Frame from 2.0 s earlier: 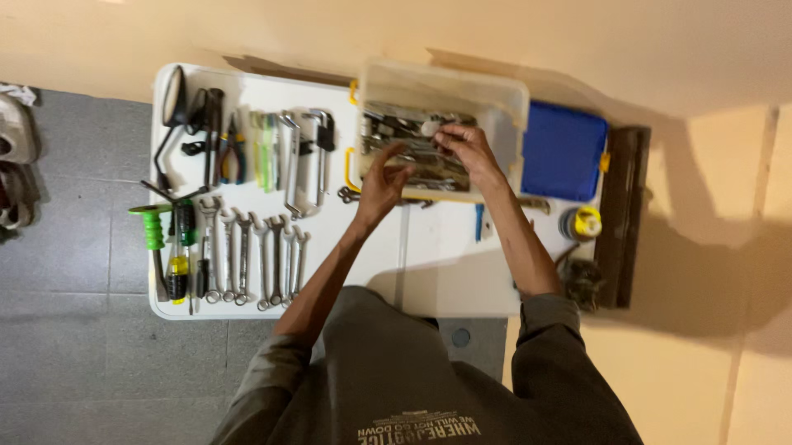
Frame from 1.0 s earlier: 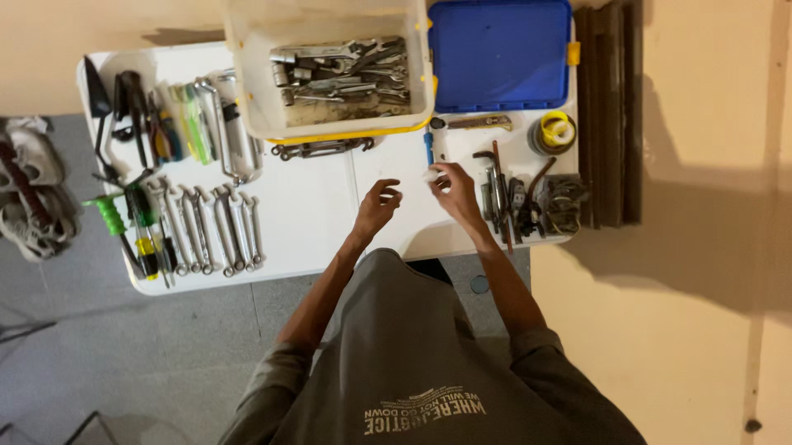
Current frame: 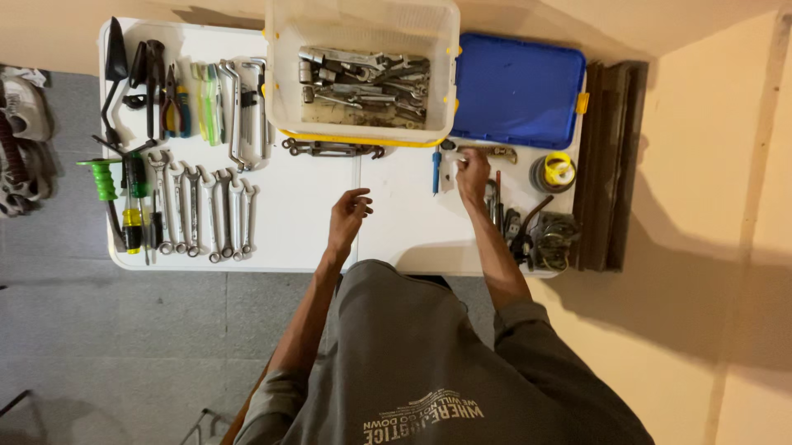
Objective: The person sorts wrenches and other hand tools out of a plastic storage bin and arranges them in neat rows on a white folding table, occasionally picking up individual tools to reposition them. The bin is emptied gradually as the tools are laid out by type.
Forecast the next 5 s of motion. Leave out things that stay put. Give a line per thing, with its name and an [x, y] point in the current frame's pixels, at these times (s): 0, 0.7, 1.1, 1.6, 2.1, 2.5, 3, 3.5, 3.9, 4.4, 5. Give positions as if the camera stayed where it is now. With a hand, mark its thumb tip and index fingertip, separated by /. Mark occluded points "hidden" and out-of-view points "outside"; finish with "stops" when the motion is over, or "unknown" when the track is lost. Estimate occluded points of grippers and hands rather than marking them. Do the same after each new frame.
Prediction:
small white plastic piece: [462, 164] hidden hidden hidden hidden hidden hidden [439, 164] [439, 164] hidden hidden
long chrome socket: [311, 56] [311, 56] [311, 56] [311, 60] [312, 64] [337, 78] [397, 174] [389, 152] [382, 156] stops
left hand: [364, 202]/[369, 192] [293, 173]/[299, 162] [256, 171]/[263, 161] [234, 175]/[239, 165] [233, 182]/[239, 172] [272, 178]/[279, 168] [335, 191]/[343, 181] [312, 208]/[317, 200] [312, 204]/[317, 193] [269, 143]/[273, 131] [259, 139]/[264, 125]
right hand: [459, 157]/[464, 150] [373, 75]/[369, 66] [361, 69]/[356, 58] [334, 61]/[328, 51] [302, 66]/[305, 54] [337, 82]/[337, 65] [396, 180]/[400, 162] [384, 157]/[400, 143] [380, 158]/[388, 159] [326, 124]/[333, 123] [303, 90]/[300, 61]

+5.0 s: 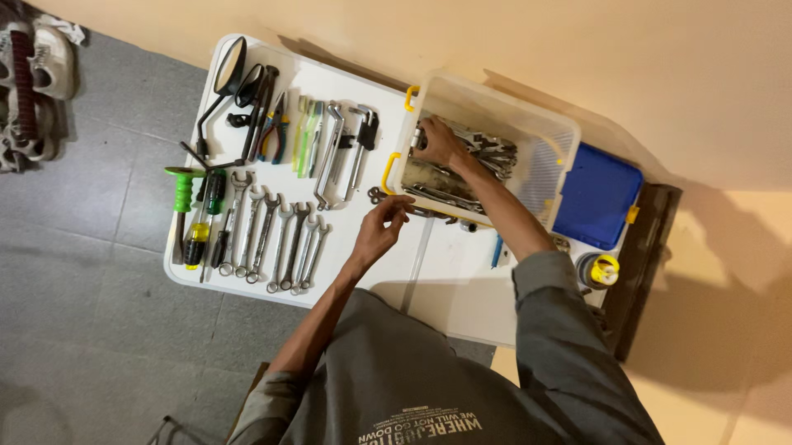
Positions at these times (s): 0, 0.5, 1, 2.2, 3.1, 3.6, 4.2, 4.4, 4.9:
wide chrome socket: [420, 138] [490, 246] [494, 256] [478, 230] stops
short chrome socket: [403, 155] [403, 155] [403, 155] [441, 160] [494, 208] [487, 249] [480, 229] [481, 227] hidden
left hand: [403, 213]/[412, 200] [479, 267]/[483, 238] [473, 275]/[473, 253] [406, 257]/[417, 244] [400, 248]/[409, 245] [454, 277]/[461, 266] [474, 232]/[466, 226] [469, 233]/[463, 225] [418, 268]/[422, 259]
right hand: [413, 152]/[418, 124] [486, 258]/[496, 240] [486, 260]/[495, 249] [442, 168]/[439, 156] [495, 221]/[499, 207] [493, 255]/[497, 246] [487, 238]/[494, 221] [490, 240]/[495, 221] [461, 209]/[456, 200]

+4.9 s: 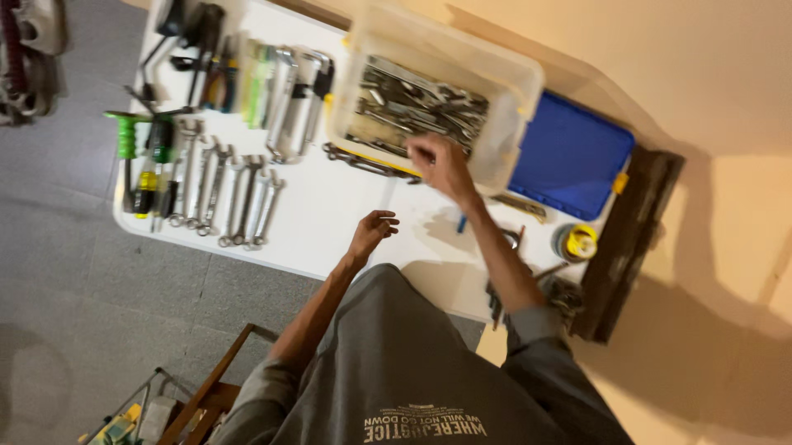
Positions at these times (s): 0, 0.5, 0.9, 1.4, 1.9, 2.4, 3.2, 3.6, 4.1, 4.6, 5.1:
small chrome socket: [382, 108] [388, 111] [394, 113] [445, 208] [445, 184] [438, 191] stops
small steel socket: hidden hidden hidden hidden hidden hidden hidden [398, 84] [452, 213] [461, 211] [454, 196]
left hand: [388, 224]/[393, 216] [322, 210]/[328, 202] [330, 202]/[337, 196] [383, 221]/[391, 215] [376, 233]/[381, 225] [374, 225]/[381, 216] [307, 190]/[321, 189] [324, 184]/[336, 182] [441, 223]/[448, 201] [437, 235]/[438, 214] [419, 211]/[430, 205]
right hand: [414, 154]/[410, 145] [360, 115]/[358, 91] [397, 117]/[401, 114] [438, 209]/[447, 201] [440, 187]/[451, 185] [429, 195]/[437, 198] [400, 103]/[406, 89] [398, 98]/[409, 87] [442, 222]/[453, 207] [448, 209]/[455, 206] [443, 202]/[456, 197]

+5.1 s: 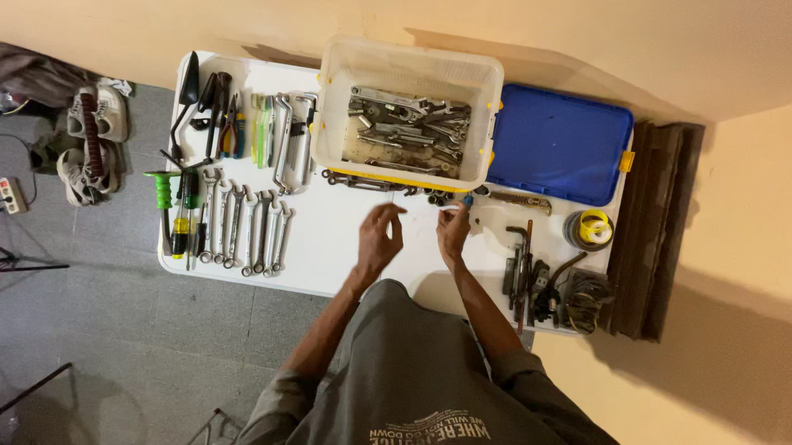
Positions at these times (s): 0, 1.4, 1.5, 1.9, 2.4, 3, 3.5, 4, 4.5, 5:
slim chrome socket: hidden hidden hidden [415, 155] [478, 215] [504, 250] [492, 225] [489, 218] [483, 226] [483, 226]
left hand: [396, 217]/[404, 210] [379, 115]/[380, 115] [377, 117]/[379, 113] [406, 163]/[402, 156] [468, 219]/[465, 208] [499, 255]/[504, 230] [444, 252]/[443, 244] [439, 250]/[441, 244] [395, 230]/[399, 223] [328, 168]/[333, 159]
right hand: [439, 210]/[451, 204] [427, 149]/[427, 143] [424, 146]/[424, 140] [409, 167]/[423, 146] [469, 224]/[482, 208] [503, 260]/[508, 248] [488, 230]/[494, 229] [486, 221]/[493, 222] [507, 199]/[511, 193] [385, 136]/[384, 126]

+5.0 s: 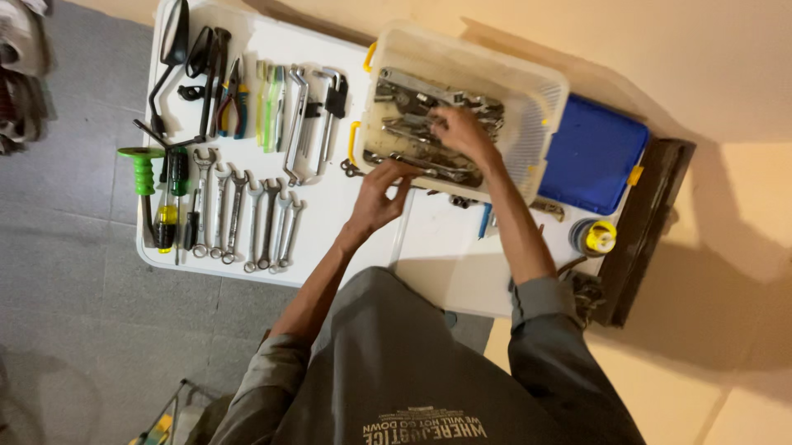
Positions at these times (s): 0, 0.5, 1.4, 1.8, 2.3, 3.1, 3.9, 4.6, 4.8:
dark steel socket: hidden hidden hidden [434, 108] [528, 236] [525, 267] [514, 250] [513, 223] [513, 222]
left hand: [407, 178]/[418, 171] [389, 124]/[395, 116] [322, 143]/[327, 140] [352, 176]/[358, 175] [515, 246]/[519, 227] [512, 262]/[508, 259] [492, 257]/[496, 253] [476, 257]/[481, 252] [478, 256]/[484, 251]
right hand: [434, 130]/[430, 117] [428, 129]/[423, 123] [383, 103]/[374, 80] [430, 119]/[433, 103] [532, 246]/[532, 230] [537, 275]/[531, 261] [513, 246]/[514, 236] [508, 224]/[516, 217] [511, 224]/[518, 218]

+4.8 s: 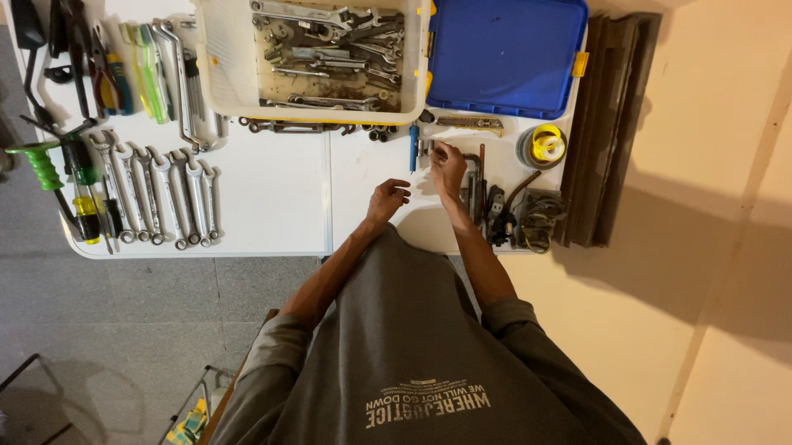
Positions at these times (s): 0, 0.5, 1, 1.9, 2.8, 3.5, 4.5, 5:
tiny shiny metal bit: hidden hidden hidden hidden hidden hidden [304, 31] [368, 154]
left hand: [400, 191]/[408, 185] [382, 189]/[391, 182] [311, 175]/[320, 165] [201, 152]/[209, 144] [203, 189]/[212, 182] [195, 184]/[202, 176] [216, 158]/[225, 150] [356, 145]/[362, 133]
right hand: [431, 151]/[437, 142] [447, 145]/[448, 137] [361, 71]/[358, 58] [358, 48]/[351, 38] [296, 33]/[294, 24] [313, 38]/[304, 27] [311, 32]/[314, 30] [377, 162]/[385, 156]

